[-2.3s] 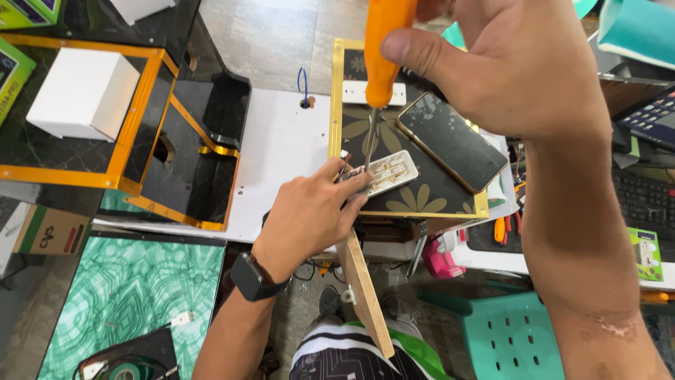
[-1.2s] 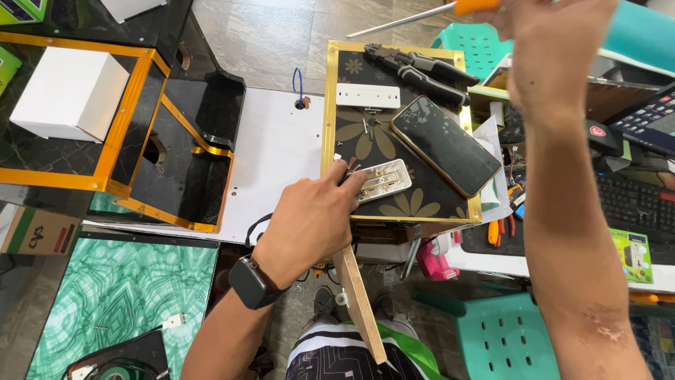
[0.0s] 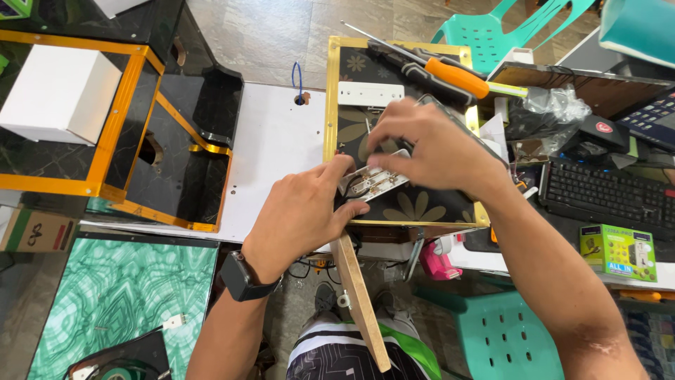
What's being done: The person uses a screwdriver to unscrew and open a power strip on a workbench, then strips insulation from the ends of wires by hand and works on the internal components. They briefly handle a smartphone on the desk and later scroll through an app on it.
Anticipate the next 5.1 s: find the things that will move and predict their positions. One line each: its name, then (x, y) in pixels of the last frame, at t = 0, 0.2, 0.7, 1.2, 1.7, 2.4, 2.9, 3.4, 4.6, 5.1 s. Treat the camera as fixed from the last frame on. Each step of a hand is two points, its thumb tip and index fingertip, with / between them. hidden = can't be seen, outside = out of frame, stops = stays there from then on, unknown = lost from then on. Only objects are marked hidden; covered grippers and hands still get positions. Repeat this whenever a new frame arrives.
open white power strip body: (378, 179) (368, 182) (380, 181) (376, 193) stops
black wire with stripped ends: (344, 163) (343, 164) (339, 166) (327, 186) (315, 183) (314, 179) (315, 185) (331, 221) (351, 296) (307, 290)
left hand: (364, 208)/(349, 165) (366, 211)/(350, 149) (372, 222)/(334, 138) (357, 220)/(331, 170) (307, 185)/(302, 155) (316, 179)/(324, 171) (323, 188)/(319, 173) (345, 232)/(329, 213) (363, 311)/(362, 300) (320, 304)/(319, 293)
right hand: (377, 163)/(377, 147) (364, 177)/(368, 165) (387, 190)/(372, 160) (404, 206)/(386, 173) (403, 133)/(399, 126) (357, 161)/(355, 157) (378, 142)/(377, 132) (369, 208)/(360, 203) (380, 281)/(370, 281) (354, 277)/(352, 262)

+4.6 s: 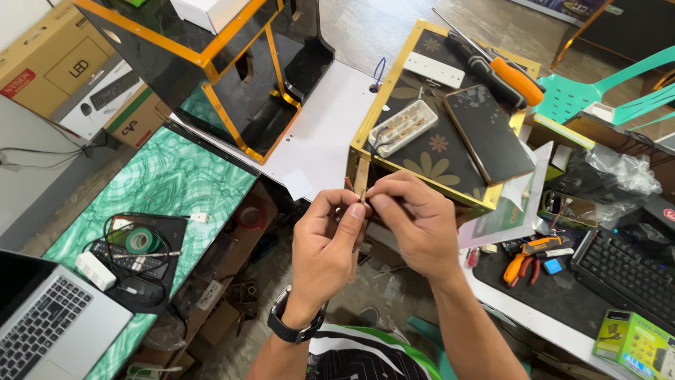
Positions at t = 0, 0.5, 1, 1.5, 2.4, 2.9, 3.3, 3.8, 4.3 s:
black wire with stripped ends: (355, 197) (325, 179) (338, 166) (348, 171) (346, 177) (356, 189) (358, 166) (372, 185) (384, 178)
left hand: (360, 209)/(362, 205) (330, 193)/(333, 187) (345, 180)/(346, 175) (358, 180)/(360, 171) (350, 183)/(358, 191) (359, 191)/(359, 189) (351, 170)/(351, 163) (358, 198)/(366, 186) (378, 193)/(380, 184)
right hand: (381, 198)/(374, 193) (363, 183)/(366, 169) (363, 179)/(361, 168) (371, 179)/(373, 163) (364, 199)/(346, 171) (371, 200)/(379, 198) (370, 180)/(375, 178) (376, 206)/(381, 205) (391, 206)/(398, 191)

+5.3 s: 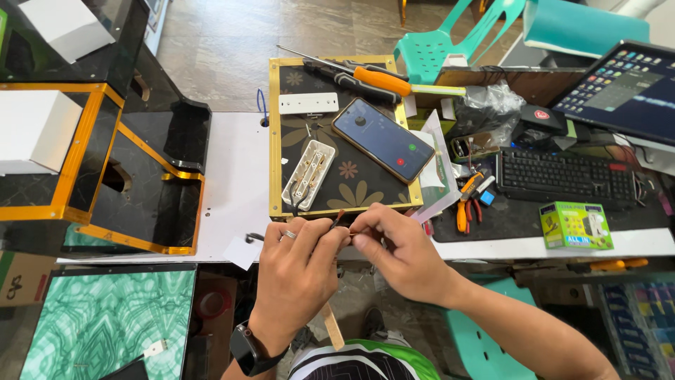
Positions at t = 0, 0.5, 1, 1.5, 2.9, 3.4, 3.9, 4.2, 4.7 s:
black wire with stripped ends: (341, 224) (352, 218) (362, 218) (370, 236) (361, 219) (370, 220) stops
left hand: (339, 238)/(342, 230) (351, 235)/(355, 224) (360, 241)/(367, 219) (363, 237)/(362, 198) (366, 232)/(361, 202) (369, 226)/(371, 202) (369, 220)/(374, 194) (369, 212)/(369, 189) (369, 214)/(368, 192)
right hand: (359, 240)/(356, 235) (367, 230)/(365, 224) (376, 224)/(378, 231) (386, 232)/(386, 230) (370, 214)/(369, 211) (381, 212)/(379, 213) (389, 202)/(395, 180) (400, 193)/(427, 140) (389, 203)/(423, 150)

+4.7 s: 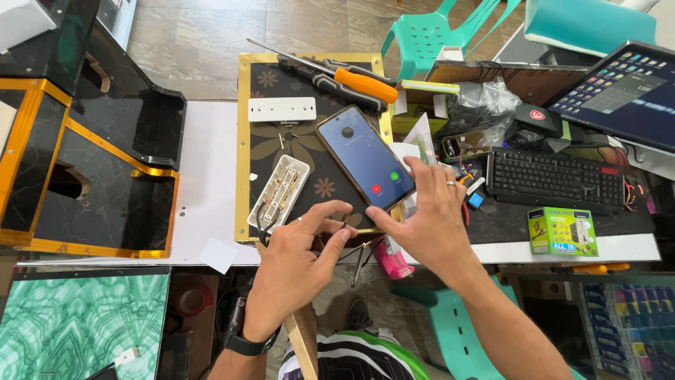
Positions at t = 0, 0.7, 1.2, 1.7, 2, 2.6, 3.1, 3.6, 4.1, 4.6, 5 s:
black wire with stripped ends: (348, 234) (347, 238) (344, 228) (340, 226) (341, 228) (341, 236) (334, 247) stops
left hand: (347, 232)/(346, 207) (346, 235)/(340, 207) (344, 231)/(338, 204) (340, 231)/(333, 204) (341, 232)/(334, 205) (341, 243)/(334, 215) (337, 256)/(335, 225) (336, 257)/(336, 231) (337, 255)/(337, 235) (327, 254)/(324, 246) (325, 246)/(326, 243)
right hand: (371, 214)/(408, 159) (360, 228)/(395, 177) (366, 232)/(392, 181) (369, 228)/(386, 180) (409, 210)/(392, 190) (400, 205)/(393, 190) (345, 242)/(340, 228) (348, 243)/(345, 238) (354, 244)/(348, 237) (341, 248)/(342, 244) (347, 245)/(346, 239)

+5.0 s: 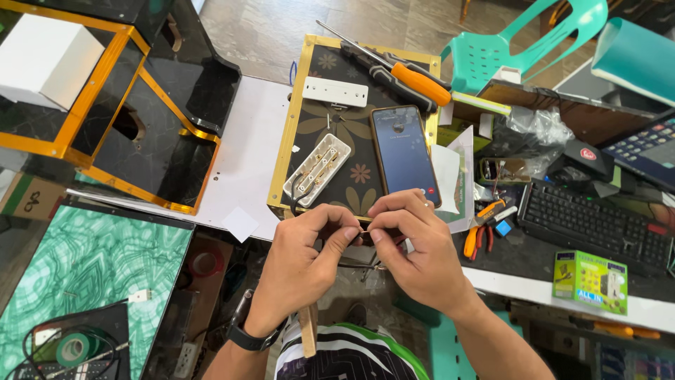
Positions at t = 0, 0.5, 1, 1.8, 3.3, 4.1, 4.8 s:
black wire with stripped ends: (359, 234) (324, 244) (280, 219) (292, 209) (348, 231) (362, 241) (370, 250)
left hand: (352, 229)/(353, 227) (316, 223)/(318, 220) (286, 211)/(281, 191) (300, 194)/(283, 187) (348, 233)/(331, 219) (366, 244)/(350, 225) (368, 249)/(363, 223)
right hand: (373, 234)/(373, 227) (350, 243)/(352, 236) (369, 120)/(364, 113) (345, 134)/(343, 129) (361, 229)/(357, 219) (380, 240)/(377, 232) (387, 244)/(381, 242)

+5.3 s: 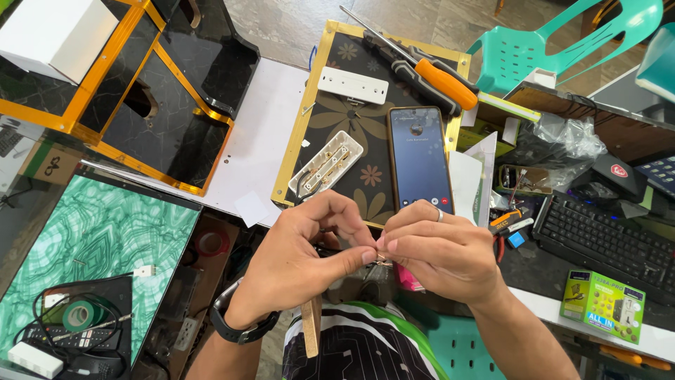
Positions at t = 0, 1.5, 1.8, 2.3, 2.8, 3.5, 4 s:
black wire with stripped ends: (371, 253) (379, 233) (357, 233) (379, 230) (356, 220) (339, 214) (342, 224)
left hand: (370, 253)/(357, 230) (379, 244)/(346, 260) (369, 232)/(333, 229) (367, 240)/(355, 248) (356, 222)/(324, 222) (336, 218)/(305, 224) (335, 224)/(301, 230)
right hand: (378, 251)/(389, 239) (391, 234)/(394, 237) (388, 233)/(390, 218) (388, 233)/(390, 236) (372, 221)/(378, 208) (354, 215)/(356, 205) (355, 214)/(361, 225)

